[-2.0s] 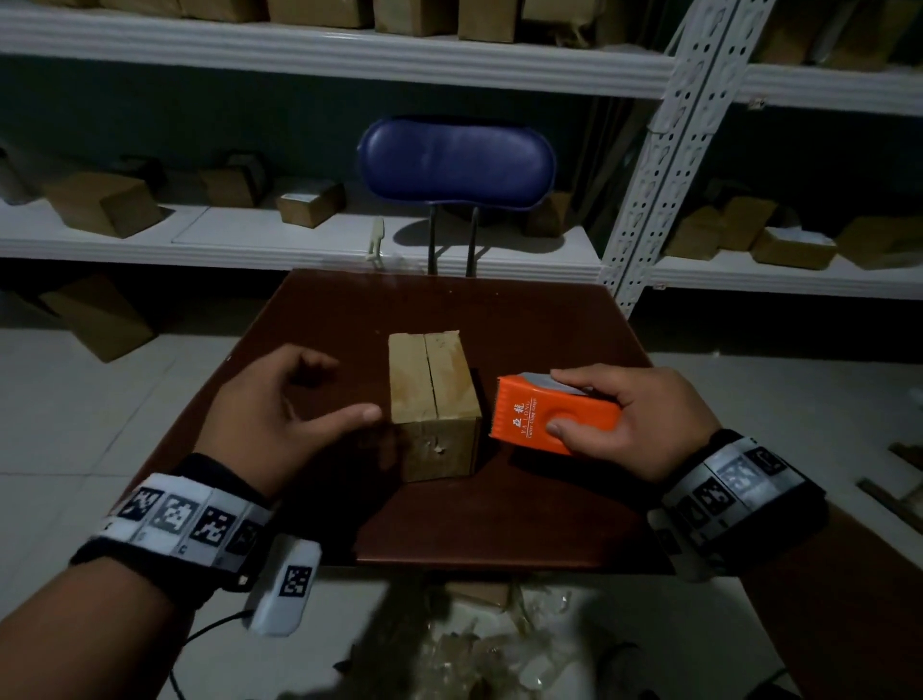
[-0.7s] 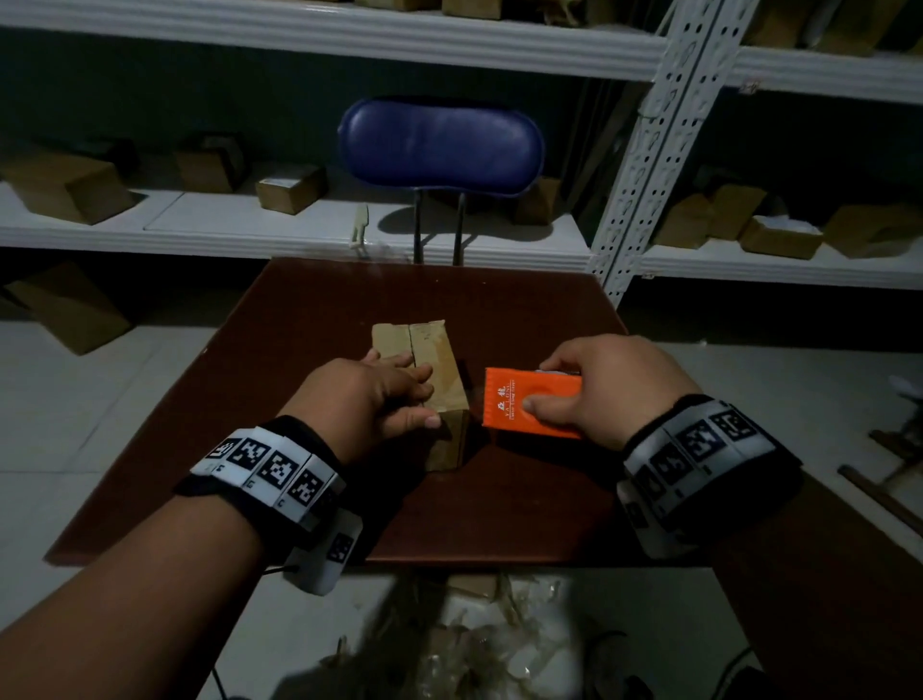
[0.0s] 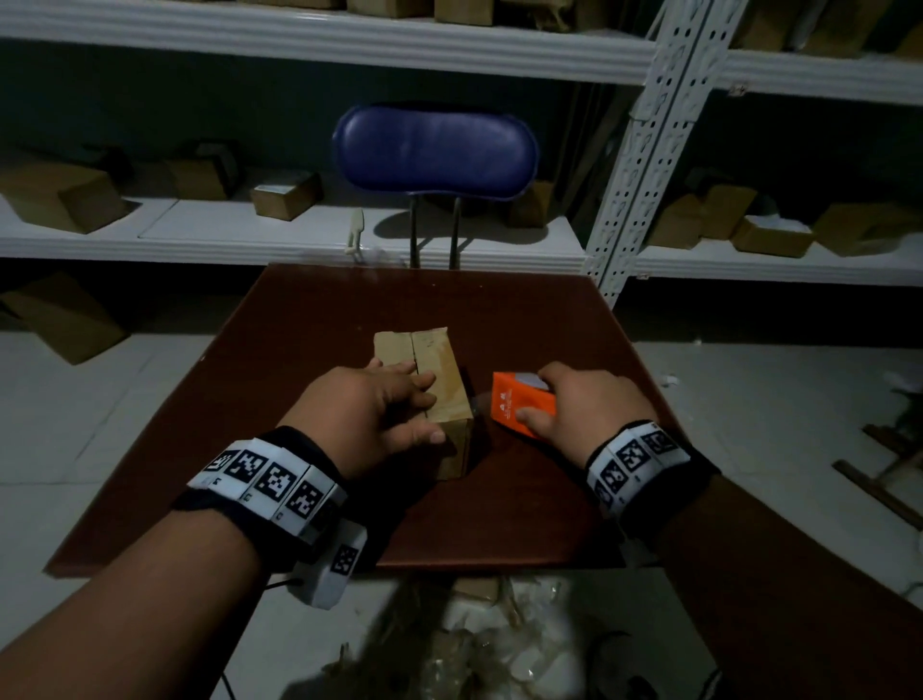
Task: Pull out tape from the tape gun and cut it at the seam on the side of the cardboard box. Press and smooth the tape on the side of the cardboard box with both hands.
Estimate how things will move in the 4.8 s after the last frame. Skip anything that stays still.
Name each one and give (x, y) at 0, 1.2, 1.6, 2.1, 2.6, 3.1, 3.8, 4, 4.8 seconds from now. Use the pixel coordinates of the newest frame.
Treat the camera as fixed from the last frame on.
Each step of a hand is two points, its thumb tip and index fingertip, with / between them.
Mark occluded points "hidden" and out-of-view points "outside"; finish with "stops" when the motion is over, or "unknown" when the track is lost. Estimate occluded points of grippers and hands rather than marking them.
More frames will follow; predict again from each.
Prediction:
small cardboard box: (431, 397) (410, 412) (415, 407) (416, 416) (406, 425) (407, 425) (414, 425) stops
orange tape gun with tape roll: (534, 401) (556, 439) stops
left hand: (437, 439)/(436, 395) (377, 467)/(330, 386) (414, 448)/(377, 377) (409, 465)/(372, 383) (390, 476)/(362, 393) (392, 473)/(364, 393) (400, 474)/(373, 397) (403, 478)/(373, 398) (365, 461)/(363, 462)
right hand: (517, 412)/(542, 383) (459, 455)/(510, 369) (441, 445)/(469, 382) (439, 462)/(458, 406) (459, 466)/(464, 450) (464, 442)/(465, 449) (465, 429)/(459, 427) (468, 419)/(449, 405) (464, 407)/(436, 408)

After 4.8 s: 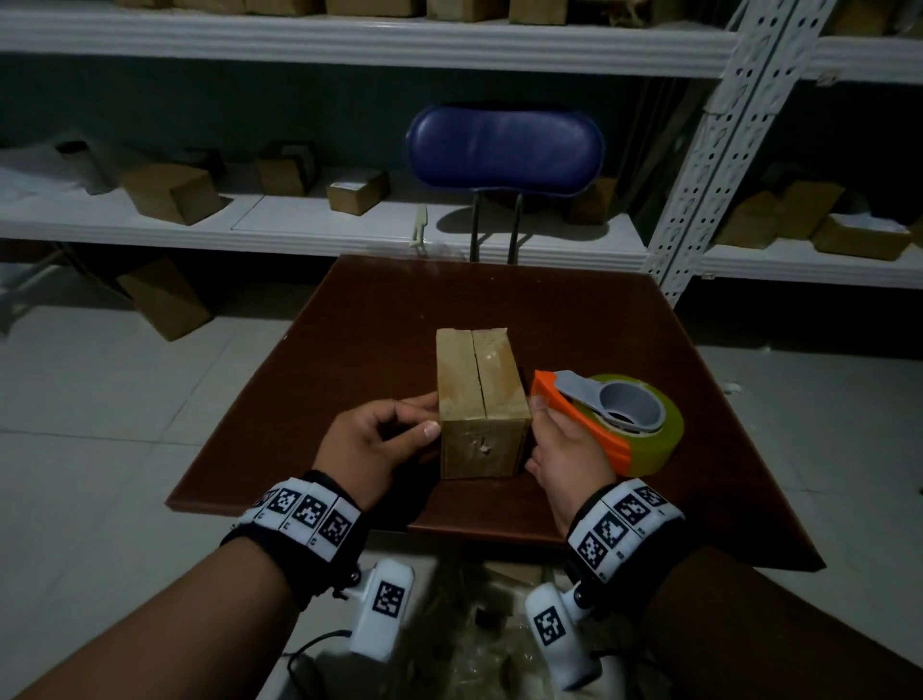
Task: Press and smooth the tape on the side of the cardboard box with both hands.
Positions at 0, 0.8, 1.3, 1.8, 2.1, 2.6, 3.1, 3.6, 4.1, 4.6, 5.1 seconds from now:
left hand: (432, 433)/(432, 434) (439, 410)/(435, 424) (458, 433)/(438, 421) (459, 429)/(443, 414) (459, 422)/(446, 418) (460, 410)/(448, 417) (457, 409)/(433, 399) (469, 412)/(443, 412) (468, 416)/(444, 417) (465, 418)/(445, 416) (490, 395)/(461, 367)
right hand: (526, 389)/(498, 391) (533, 388)/(504, 393) (532, 401)/(529, 406) (500, 423)/(517, 410) (499, 416)/(512, 409) (507, 396)/(511, 414) (505, 394)/(520, 386) (485, 391)/(532, 351) (487, 387)/(514, 350) (515, 390)/(525, 355) (512, 388)/(518, 357)

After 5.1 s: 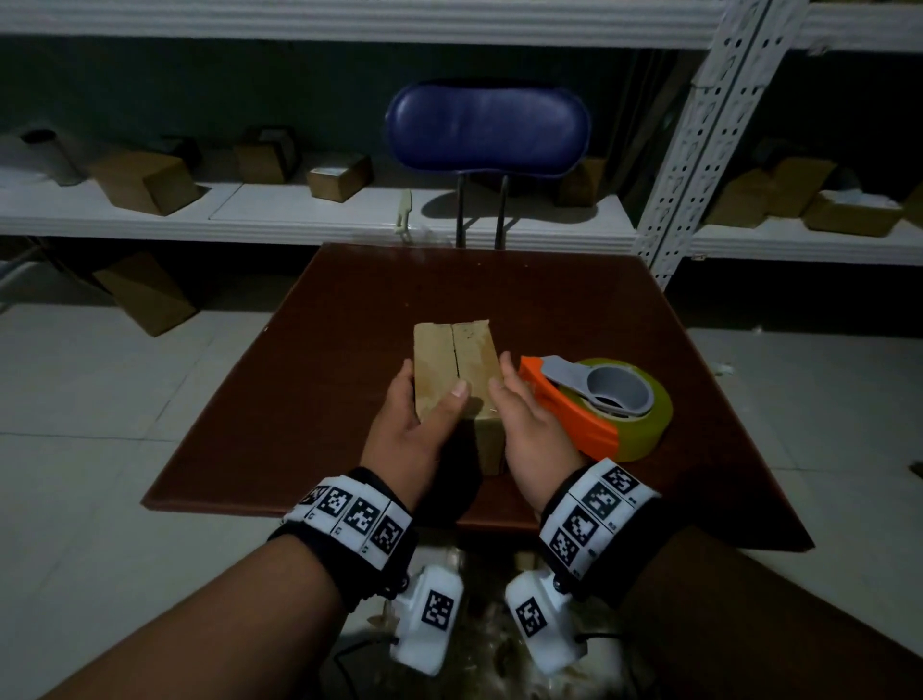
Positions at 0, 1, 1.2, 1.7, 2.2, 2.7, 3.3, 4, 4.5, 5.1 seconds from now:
left hand: (470, 382)/(441, 355) (437, 375)/(423, 355) (443, 383)/(424, 348) (453, 433)/(418, 351) (440, 384)/(425, 351) (447, 384)/(429, 350) (447, 387)/(438, 356) (452, 420)/(433, 359) (426, 395)/(393, 357) (363, 348)/(370, 388)
right hand: (494, 374)/(501, 343) (480, 385)/(500, 342) (468, 397)/(498, 340) (470, 445)/(497, 348) (483, 391)/(495, 347) (480, 386)/(490, 347) (484, 382)/(485, 342) (510, 365)/(518, 331) (518, 367)/(525, 336) (520, 374)/(535, 327)

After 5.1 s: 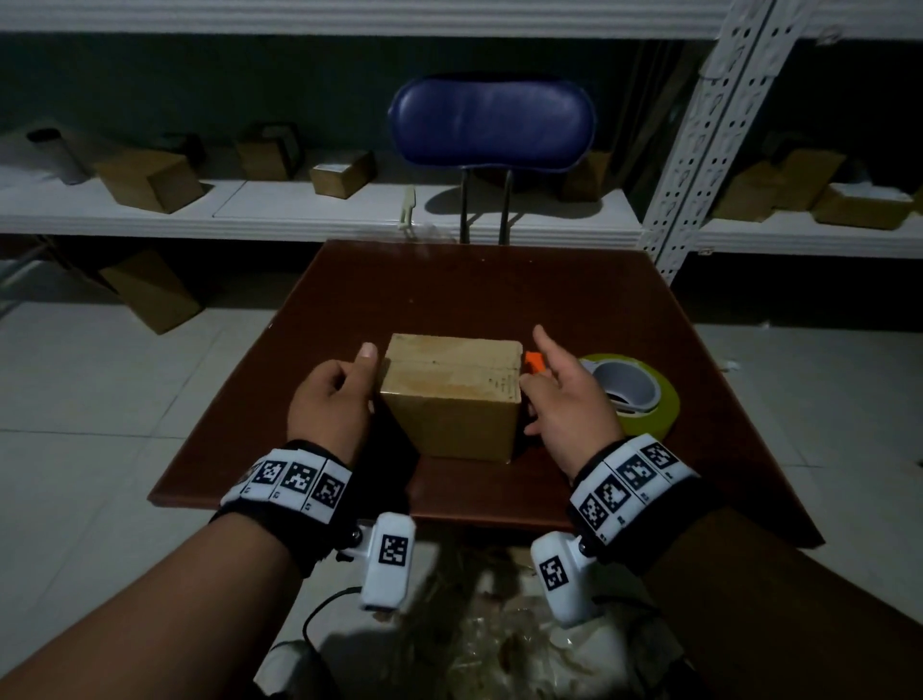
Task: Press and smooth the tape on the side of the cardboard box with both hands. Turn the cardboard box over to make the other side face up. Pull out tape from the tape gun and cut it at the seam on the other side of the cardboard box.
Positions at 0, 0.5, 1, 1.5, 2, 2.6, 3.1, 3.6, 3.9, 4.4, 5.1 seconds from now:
small cardboard box: (453, 394) (447, 387) (444, 379) stops
orange tape gun with tape roll: (622, 394) (622, 394) (622, 394) (585, 389) (578, 333) (497, 418) (501, 411) (534, 411) (536, 414) (553, 404) (541, 391)
left hand: (367, 344)/(374, 384) (400, 371)/(384, 363) (415, 364)/(414, 347) (409, 362)/(413, 349) (376, 329)/(378, 318) (458, 359)/(461, 384) (441, 375)/(441, 394) (410, 372)/(410, 394) (416, 397)/(411, 404) (374, 390)/(366, 398) (391, 396)/(384, 398)
right hand: (526, 370)/(541, 322) (470, 398)/(503, 378) (498, 374)/(497, 363) (541, 409)/(587, 363) (578, 350)/(594, 286) (534, 408)/(536, 338) (528, 412)/(528, 342) (549, 413)/(542, 346) (545, 418)/(541, 354) (563, 405)/(563, 347) (543, 396)/(555, 342)

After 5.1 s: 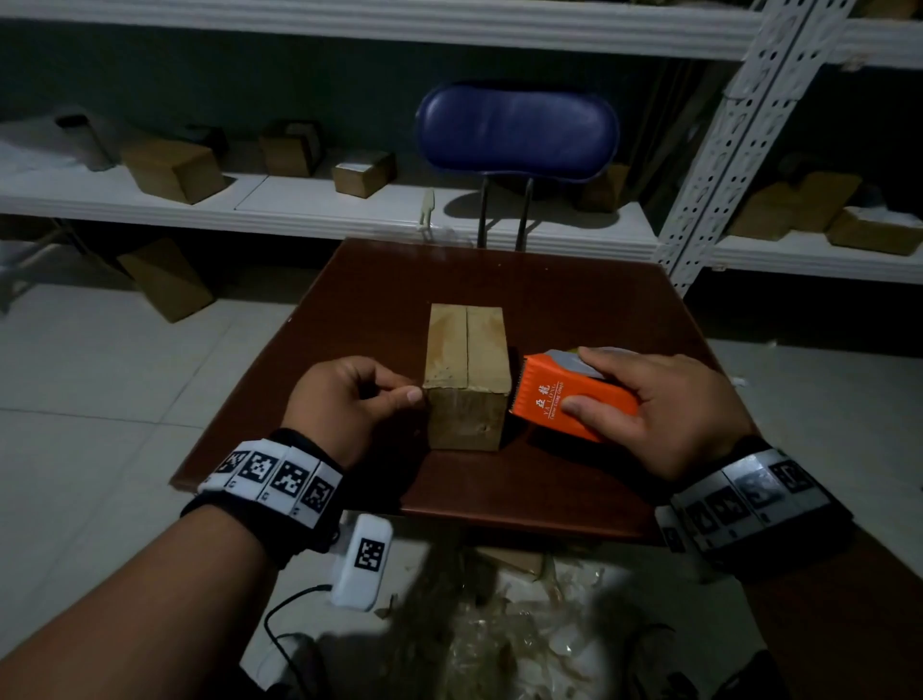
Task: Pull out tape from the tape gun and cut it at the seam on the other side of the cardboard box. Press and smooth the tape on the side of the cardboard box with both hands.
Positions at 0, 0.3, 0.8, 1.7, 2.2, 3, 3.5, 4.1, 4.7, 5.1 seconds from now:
small cardboard box: (467, 375) (467, 375) (472, 372) (481, 367) (484, 369) (483, 367) (485, 379) stops
orange tape gun with tape roll: (583, 394) (579, 393) (585, 394) (621, 392) (600, 383) (582, 389) (592, 413) (626, 410) stops
left hand: (416, 394)/(409, 396) (417, 391)/(403, 394) (464, 407)/(427, 321) (487, 398)/(486, 363) (489, 399)/(488, 369) (500, 398)/(491, 363) (490, 421)/(485, 335) (469, 422)/(439, 364) (442, 430)/(420, 407) (429, 420)/(424, 409)
right hand: (568, 401)/(578, 349) (565, 402)/(578, 350) (567, 401)/(581, 353) (608, 401)/(617, 348) (562, 381)/(599, 363) (561, 392)/(596, 376) (570, 376)/(594, 348) (492, 422)/(514, 388) (506, 423)/(524, 406) (523, 410)/(527, 408)

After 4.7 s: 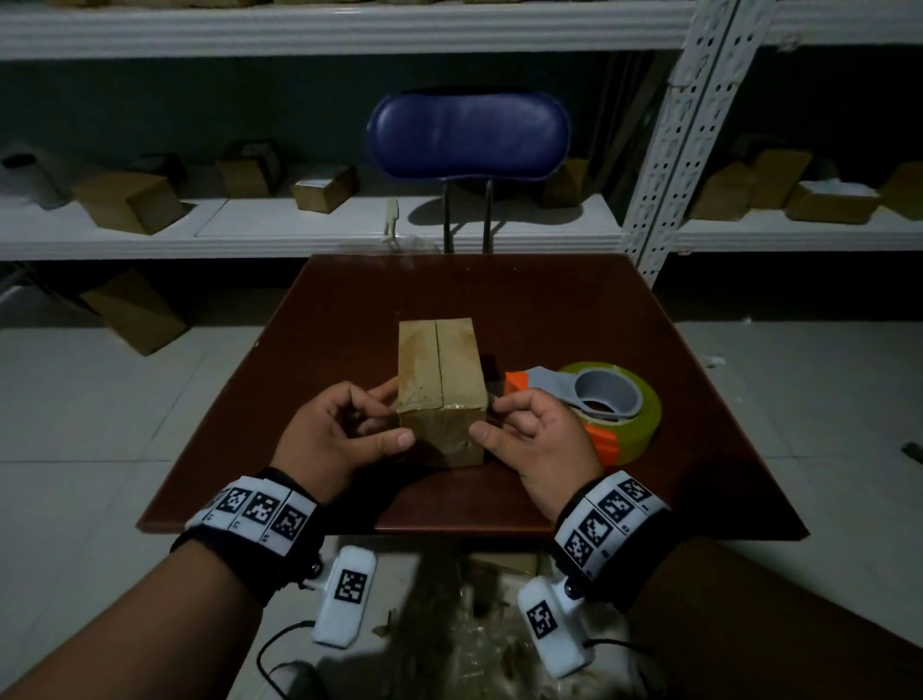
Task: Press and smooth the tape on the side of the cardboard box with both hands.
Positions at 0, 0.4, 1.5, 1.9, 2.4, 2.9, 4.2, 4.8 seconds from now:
left hand: (407, 445)/(384, 424) (394, 437)/(389, 425) (394, 411)/(397, 407) (398, 413)/(398, 414) stops
right hand: (473, 431)/(491, 412) (490, 416)/(494, 414) (489, 400)/(494, 419) (495, 397)/(489, 414) (496, 393)/(493, 419) (496, 392)/(489, 417) (499, 388)/(489, 408) (500, 384)/(495, 401)

